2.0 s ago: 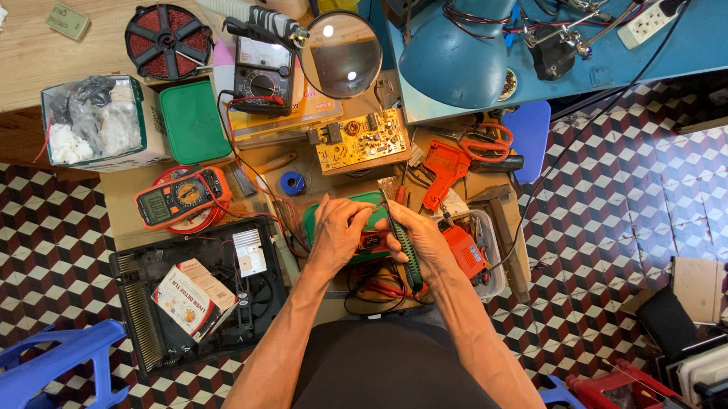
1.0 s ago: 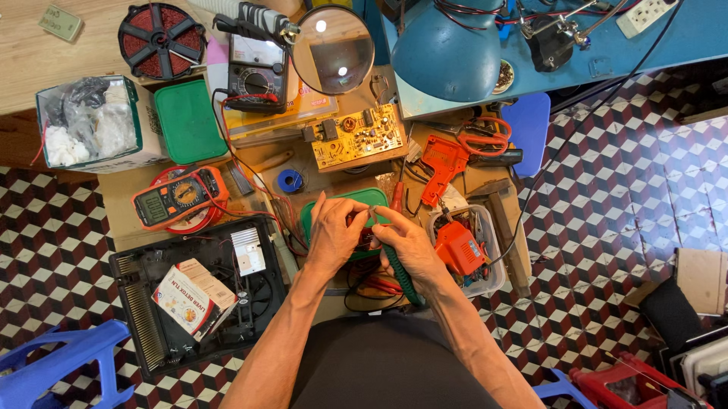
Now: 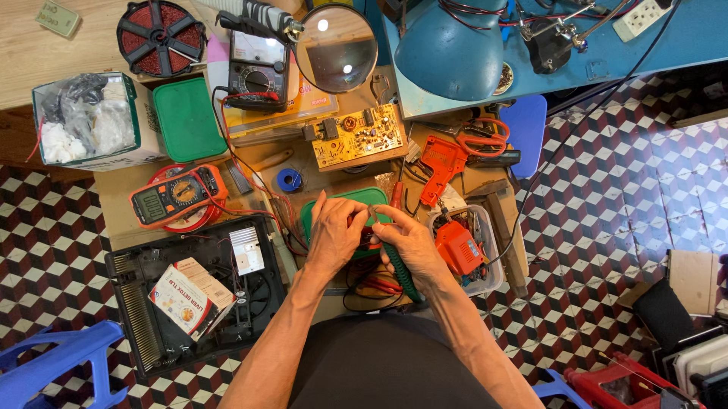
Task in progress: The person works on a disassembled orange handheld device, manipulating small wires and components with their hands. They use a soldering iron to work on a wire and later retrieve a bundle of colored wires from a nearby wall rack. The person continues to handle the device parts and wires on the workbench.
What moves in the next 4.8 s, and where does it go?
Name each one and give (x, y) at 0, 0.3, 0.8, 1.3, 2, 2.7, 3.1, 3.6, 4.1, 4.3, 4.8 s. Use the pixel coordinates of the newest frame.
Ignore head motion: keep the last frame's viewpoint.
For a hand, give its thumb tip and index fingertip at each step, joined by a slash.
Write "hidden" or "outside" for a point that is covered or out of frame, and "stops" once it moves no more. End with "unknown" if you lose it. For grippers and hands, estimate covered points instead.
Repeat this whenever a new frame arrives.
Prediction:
green-handled utility knife: (397, 264) (397, 261) (399, 259) (399, 259) (400, 258) (402, 253) (406, 251) (401, 250) (386, 239) (385, 239) (405, 228)
right hand: (377, 226)/(373, 209) (380, 226)/(373, 209) (379, 226)/(372, 212) (377, 226)/(373, 213) (379, 228)/(373, 215) (379, 224)/(374, 214) (381, 226)/(376, 216) (379, 227)/(378, 211) (376, 228)/(381, 211) (375, 229)/(381, 212) (393, 215)/(390, 209)

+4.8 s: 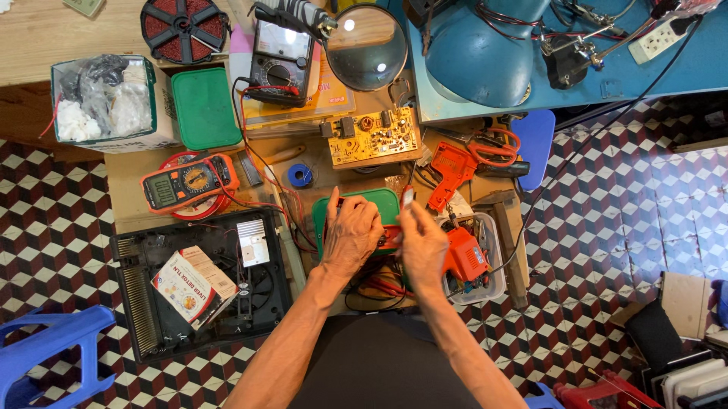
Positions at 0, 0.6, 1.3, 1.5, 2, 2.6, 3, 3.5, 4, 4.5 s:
green-handled utility knife: (413, 227) (427, 245) (444, 247) (461, 254) (408, 260) (410, 252) (472, 238) (448, 191) (476, 193) (476, 193)
left hand: (378, 216)/(374, 218) (381, 215)/(378, 214) (381, 220)/(378, 220) (382, 219)/(380, 216) (383, 218)/(378, 218) (385, 218)/(378, 220) (380, 212)/(378, 214) (286, 216)/(287, 203) (378, 275)/(374, 241) (441, 304)/(443, 279)
right hand: (403, 213)/(399, 207) (424, 203)/(416, 196) (436, 196)/(435, 205) (456, 207)/(453, 211) (406, 219)/(395, 209) (411, 211)/(396, 209) (473, 206)/(467, 204) (458, 193)/(457, 188) (456, 260)/(468, 202) (463, 248)/(418, 249)

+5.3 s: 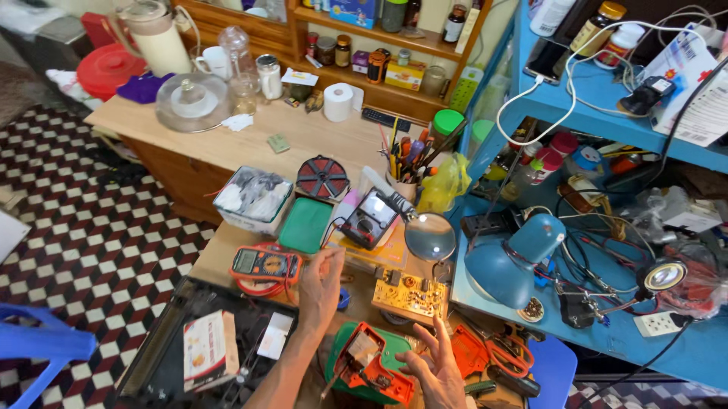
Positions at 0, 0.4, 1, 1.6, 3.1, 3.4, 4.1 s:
left hand: (340, 255)/(341, 251) (362, 148)/(362, 148) (390, 149)/(390, 145) (395, 146)/(395, 142) unknown
right hand: (413, 351)/(439, 317) (387, 290)/(416, 257) (376, 299)/(404, 273) (377, 309)/(396, 289) (377, 285)/(398, 263) (432, 323)/(446, 308) unknown

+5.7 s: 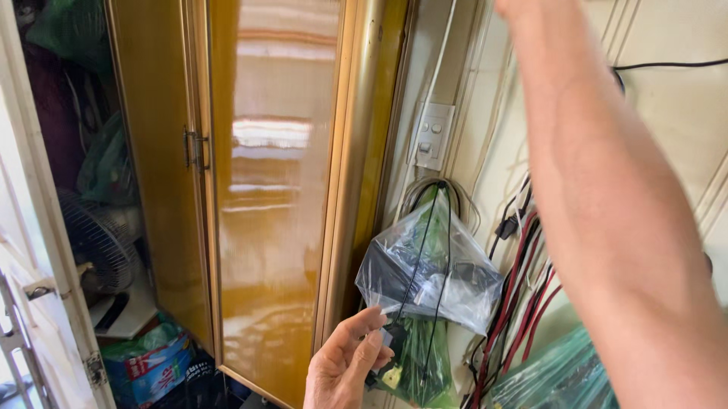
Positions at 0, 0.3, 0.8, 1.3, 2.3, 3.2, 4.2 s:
bundle of colored heat-shrink tubes: hidden (535, 36) (459, 391) outside hidden hidden hidden
left hand: (372, 337)/(374, 313) (375, 318)/(382, 294) outside/(495, 355) unknown
right hand: outside (543, 43)/(539, 39) outside unknown

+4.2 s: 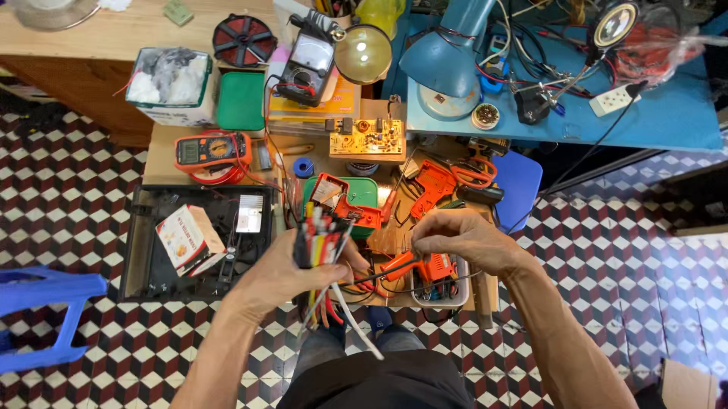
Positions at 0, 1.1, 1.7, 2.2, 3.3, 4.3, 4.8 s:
bundle of colored heat-shrink tubes: (322, 259) (362, 207) (347, 204) (349, 204) (356, 208) (308, 222) (318, 250)
orange-handled scissors: (469, 170) (455, 191) (454, 262) (414, 238) (410, 243) (461, 205) (452, 210)
left hand: (346, 274)/(353, 253) (377, 187)/(376, 195) (361, 181)/(361, 185) (363, 184)/(364, 185) (372, 189)/(362, 195) (319, 194)/(317, 198) (334, 228)/(334, 236)
right hand: (424, 244)/(419, 242) (463, 177)/(468, 166) (437, 225)/(443, 238) (405, 213)/(418, 222) (411, 231)/(430, 221) (454, 210)/(475, 215) (371, 220)/(360, 224)

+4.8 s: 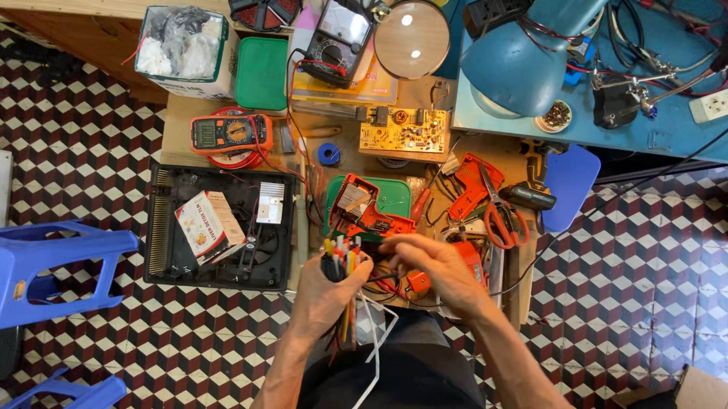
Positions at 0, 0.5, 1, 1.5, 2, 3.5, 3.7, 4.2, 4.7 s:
bundle of colored heat-shrink tubes: (345, 290) (297, 338) (300, 352) (562, 290) (722, 26) hidden hidden hidden hidden
short black heat-shrink tube piece: hidden (339, 311) (373, 352) hidden hidden (416, 198) (410, 196) (402, 195) (402, 194)
left hand: (365, 265)/(364, 271) (321, 309)/(320, 312) (336, 325)/(318, 315) (676, 197)/(644, 209) (500, 288)/(492, 253) (397, 199)/(394, 194) stops
right hand: (410, 249)/(395, 246) (336, 313)/(332, 305) (367, 370)/(366, 345) (565, 328)/(552, 318) outside (433, 194)/(434, 188) (428, 192)/(428, 189) (425, 188)/(422, 188) (421, 187)/(418, 189)

